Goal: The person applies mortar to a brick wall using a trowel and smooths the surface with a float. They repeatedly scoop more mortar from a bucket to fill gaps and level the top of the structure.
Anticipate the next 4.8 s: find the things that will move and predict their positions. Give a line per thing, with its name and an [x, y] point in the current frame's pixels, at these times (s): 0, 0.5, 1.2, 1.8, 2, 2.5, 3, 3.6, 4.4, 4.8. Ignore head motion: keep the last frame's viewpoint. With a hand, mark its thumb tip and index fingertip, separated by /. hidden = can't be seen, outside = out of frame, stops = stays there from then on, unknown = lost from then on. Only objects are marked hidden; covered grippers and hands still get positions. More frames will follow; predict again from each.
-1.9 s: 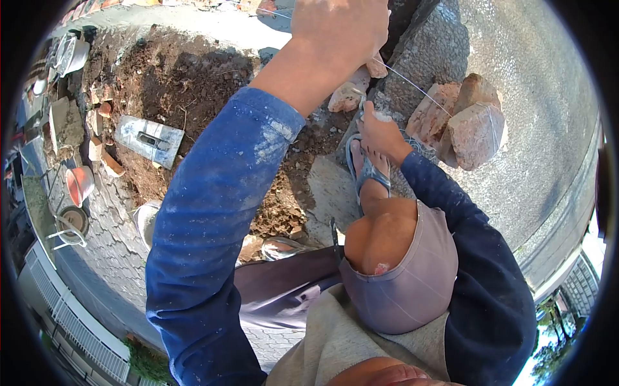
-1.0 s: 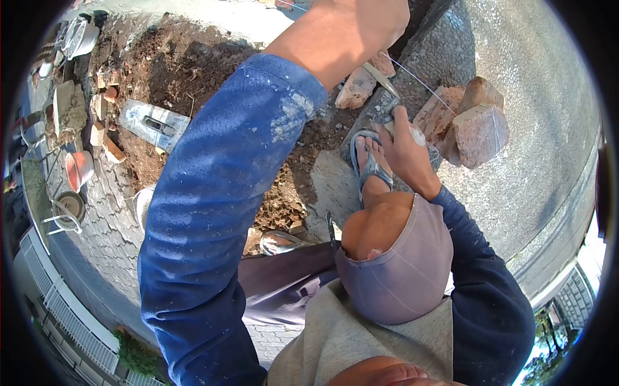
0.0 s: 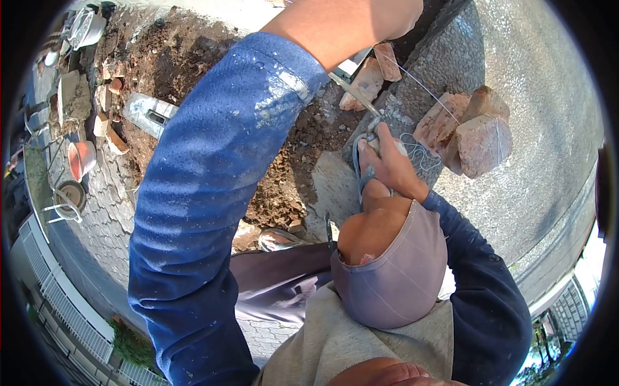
pointed trowel with wooden handle: [363, 101] [391, 107] [388, 104] [372, 125] [345, 118] [305, 88] [260, 181] stops
rectangular steel float: [149, 115] [149, 115] [149, 115] [149, 115] [149, 115] [149, 115] [149, 115] [192, 108] [304, 58] [303, 45]
mortar-stained bucket: [147, 204] [147, 204] [147, 204] [147, 204] [147, 204] [147, 204] [151, 247] [148, 242] [150, 243] [151, 246]
left hand: [407, 7]/outside outside [410, 2]/outside outside [218, 41]/[194, 12] [151, 247]/[146, 249] [156, 247]/[162, 239] stops
right hand: [364, 145]/[374, 134] [378, 146]/[381, 145] [380, 149]/[386, 152] [366, 180]/[372, 165] [357, 164]/[364, 151] [319, 133]/[324, 114] [182, 142]/[185, 120] [226, 123]/[223, 108] [308, 77]/[311, 68] [306, 73]/[315, 60]

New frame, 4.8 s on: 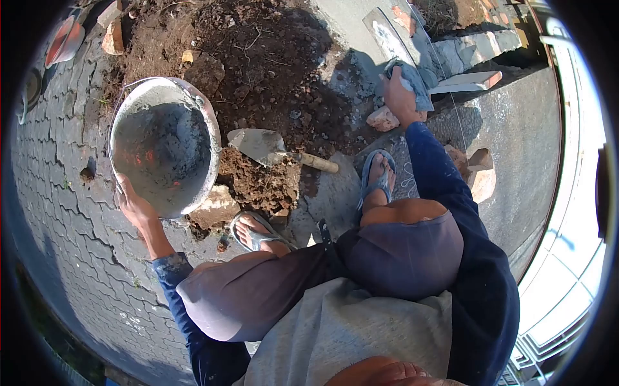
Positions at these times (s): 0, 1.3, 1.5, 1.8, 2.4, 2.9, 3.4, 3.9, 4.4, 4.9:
pointed trowel with wooden handle: [277, 152] [277, 152] [277, 152] [277, 152] [277, 152] [276, 151] [305, 136] [201, 139] [180, 133] [206, 149]
rectangular steel float: [399, 60] [422, 101] [435, 117] [441, 137] [305, 113] stops
mortar-stained bucket: [164, 148] [157, 158] [159, 161] [150, 164] [154, 165] [161, 169] [131, 190] [141, 170] [139, 171] [140, 164]
left hand: [118, 176]/[126, 172] [118, 176]/[124, 170] [117, 176]/[124, 171] [116, 179]/[123, 171] [114, 180]/[124, 175] [108, 168]/[124, 161] [99, 159]/[109, 164] [111, 144]/[117, 157] [106, 151]/[112, 164] [118, 136]/[123, 152]
right hand: [380, 79]/[392, 75] [407, 121]/[420, 112] [418, 133]/[432, 126] [415, 155]/[433, 150] [317, 144]/[319, 122] [323, 170]/[320, 162] [343, 174]/[340, 148] [226, 154]/[209, 139] [223, 152]/[210, 132] [233, 142]/[229, 133]

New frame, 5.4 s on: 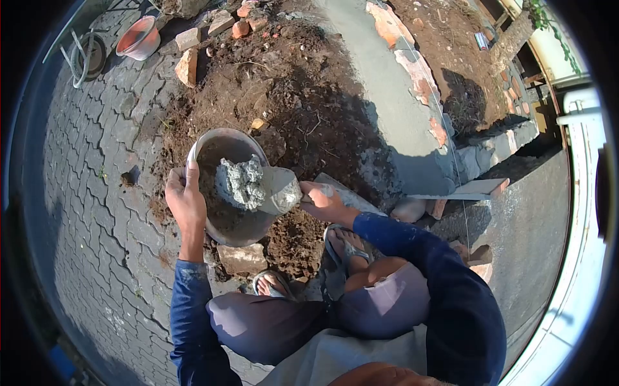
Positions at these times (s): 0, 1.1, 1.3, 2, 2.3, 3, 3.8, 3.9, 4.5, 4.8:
pointed trowel with wooden handle: [276, 190] [401, 103] [378, 72] [357, 107] [251, 158] [258, 170] [313, 133] [341, 105] [368, 29] [377, 26]
mortar-stained bucket: [230, 187] [233, 178] [235, 178] [232, 179] [234, 183] [234, 189] [235, 176] [234, 175] [227, 174] [229, 174]
left hand: [190, 161]/[193, 180] [186, 156]/[191, 176] [189, 157]/[191, 177] [187, 158]/[189, 176] [197, 158]/[194, 176] [207, 160]/[201, 177] [195, 151]/[196, 171] [193, 153]/[196, 172] [184, 157]/[187, 178] [186, 156]/[188, 178]
right hand: [304, 203]/[298, 188] [387, 126]/[390, 125] [367, 86]/[370, 88] [351, 149]/[355, 148] [290, 182]/[288, 172] [288, 161]/[286, 155] [330, 164]/[328, 154] [348, 139]/[348, 130] [359, 41]/[358, 42] [370, 33]/[367, 36]

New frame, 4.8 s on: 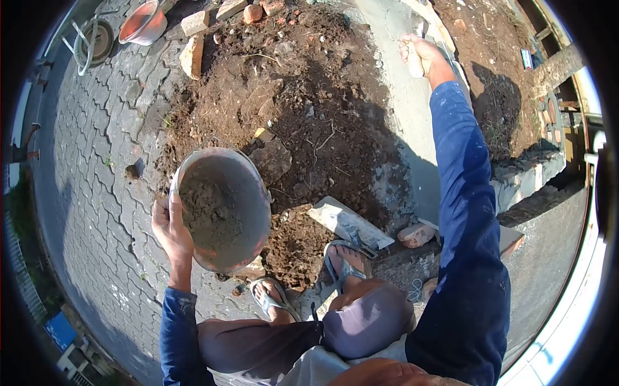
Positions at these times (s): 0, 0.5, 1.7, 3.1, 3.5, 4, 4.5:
pointed trowel with wooden handle: [414, 27] [436, 59] [238, 229] [322, 94] [399, 7] [424, 44] [252, 199]
mortar-stained bucket: [221, 209] [221, 215] [223, 228] [215, 202] [216, 196] [216, 199] [219, 206]
left hand: [173, 193]/[178, 213] [173, 196]/[179, 215] [191, 198]/[187, 211] [165, 174]/[169, 192] [168, 171]/[170, 192] [165, 173]/[168, 195] [170, 175]/[173, 196]
right hand: [403, 34]/[400, 38] [425, 75]/[421, 79] [278, 247]/[275, 235] [333, 136]/[336, 130] [387, 20]/[387, 24] [417, 63]/[411, 62] [288, 241]/[281, 222]

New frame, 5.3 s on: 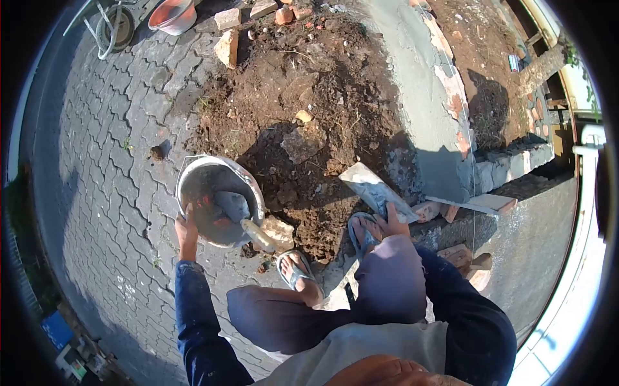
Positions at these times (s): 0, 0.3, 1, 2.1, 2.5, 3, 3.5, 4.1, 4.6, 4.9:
pointed trowel with wooden handle: [242, 217] [197, 245] [87, 114] outside outside [262, 3] outside outside outside outside
rectangular steel float: [378, 194] [446, 238] [489, 235] [388, 41] [392, 45] [398, 61] [408, 81] [418, 102] [421, 131] [403, 119]
mortar-stained bucket: [220, 202] [162, 243] [63, 151] outside outside outside outside outside outside outside
left hand: [189, 204]/[190, 205] [141, 268]/[148, 269] [49, 202]/[54, 204] outside outside/[227, 0] outside/[220, 8] outside/[246, 1] outside outside outside
right hand: [376, 217]/[388, 205] [438, 258]/[454, 244] [495, 237]/[492, 250] [383, 31]/[393, 36] [389, 34]/[397, 40] [398, 48]/[403, 57] [409, 70]/[412, 78] [421, 93]/[421, 106] [427, 127]/[423, 138] [400, 113]/[409, 119]

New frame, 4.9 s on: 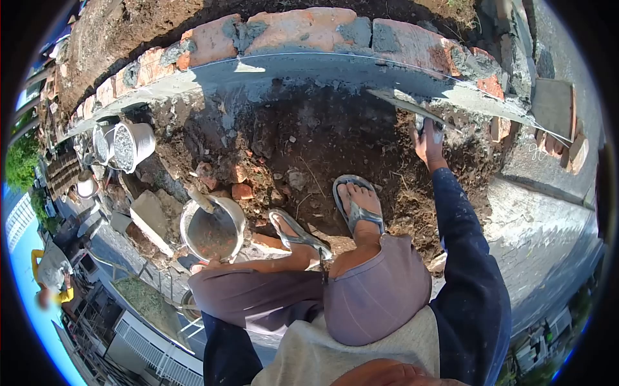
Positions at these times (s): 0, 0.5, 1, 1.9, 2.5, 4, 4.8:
rectangular steel float: [411, 109] [368, 79] [447, 105] [411, 94] [354, 82] [384, 81] [455, 106]
left hand: [213, 254]/[225, 261] [217, 251]/[227, 253] [219, 253]/[225, 251] [216, 253]/[223, 249] [215, 251]/[222, 249] [212, 252]/[216, 250] [211, 251]/[214, 249]
right hand: [412, 127]/[422, 117] [361, 88]/[366, 84] [443, 121]/[452, 105] [405, 109]/[412, 95] [356, 99]/[358, 87] [376, 96]/[385, 86] [452, 123]/[462, 118]

